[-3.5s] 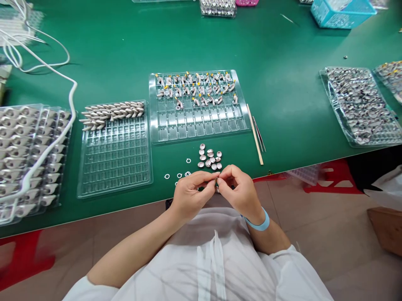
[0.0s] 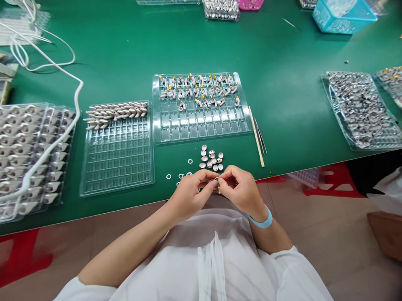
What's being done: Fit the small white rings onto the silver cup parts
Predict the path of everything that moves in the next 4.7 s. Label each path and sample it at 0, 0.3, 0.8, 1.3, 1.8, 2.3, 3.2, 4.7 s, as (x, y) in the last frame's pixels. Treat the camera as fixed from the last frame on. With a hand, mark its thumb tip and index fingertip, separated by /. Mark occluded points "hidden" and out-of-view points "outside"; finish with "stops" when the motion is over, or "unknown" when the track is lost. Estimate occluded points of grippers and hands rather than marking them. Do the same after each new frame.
left hand: (218, 183)/(223, 176) (218, 180)/(222, 177) (217, 176)/(219, 173) (217, 176)/(220, 172) (219, 178)/(222, 176) (217, 181)/(226, 178) (218, 185)/(217, 187) (219, 182)/(217, 187)
right hand: (221, 181)/(223, 184) (221, 179)/(221, 182) (213, 191)/(218, 188) (225, 184)/(224, 179) (223, 183)/(219, 179) (226, 182)/(218, 177) (224, 181)/(218, 180) (221, 185)/(215, 181)

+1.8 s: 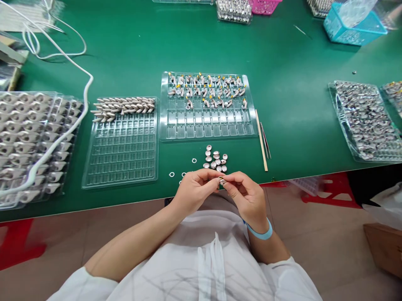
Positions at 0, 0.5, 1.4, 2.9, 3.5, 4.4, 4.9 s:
left hand: (223, 180)/(226, 178) (221, 182)/(230, 180) (221, 187)/(221, 189) (223, 184)/(221, 188) (221, 183)/(218, 190) (221, 182)/(219, 173) (215, 188)/(226, 186)
right hand: (227, 185)/(223, 180) (229, 184)/(222, 179) (229, 184)/(222, 182) (225, 187)/(219, 182) (224, 193)/(218, 179) stops

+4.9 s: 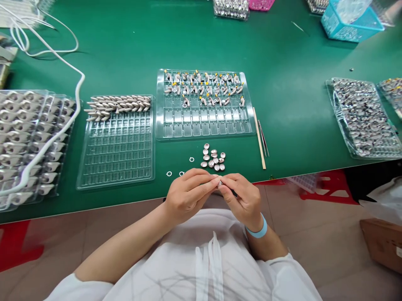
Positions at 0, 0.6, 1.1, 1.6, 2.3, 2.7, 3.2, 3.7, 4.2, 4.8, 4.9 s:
left hand: (213, 186)/(224, 185) (213, 187)/(221, 184) (212, 188)/(219, 188) (208, 186)/(219, 186) (209, 187)/(219, 186) (209, 186)/(219, 187) (211, 186)/(218, 187) (210, 186)/(218, 187) (211, 185)/(217, 186) (210, 184)/(216, 181) (210, 183)/(216, 181)

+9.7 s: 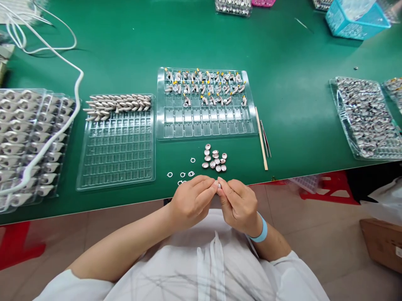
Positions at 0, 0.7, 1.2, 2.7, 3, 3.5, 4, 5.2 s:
right hand: (222, 193)/(217, 179) (225, 187)/(218, 174) (227, 186)/(220, 178) (226, 188)/(219, 179) (226, 189)/(218, 177) (224, 191)/(219, 177) (223, 192)/(218, 178) (220, 191)/(215, 177)

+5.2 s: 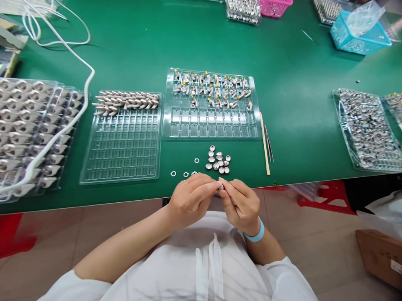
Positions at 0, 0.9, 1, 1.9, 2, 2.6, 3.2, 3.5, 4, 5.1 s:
left hand: (214, 189)/(225, 187) (214, 188)/(226, 184) (213, 188)/(225, 184) (214, 190)/(223, 188) (214, 191)/(223, 190) (215, 191)/(229, 191) (213, 189)/(226, 189) (212, 188)/(225, 187) (210, 189)/(220, 188) (216, 193)/(217, 192)
right hand: (224, 193)/(220, 179) (221, 191)/(216, 177) (220, 192)/(216, 177) (222, 193)/(217, 179) (223, 194)/(216, 182) (224, 194)/(217, 184) (222, 192)/(215, 186) (222, 191)/(214, 185) (219, 194)/(212, 184) (224, 195)/(217, 181)

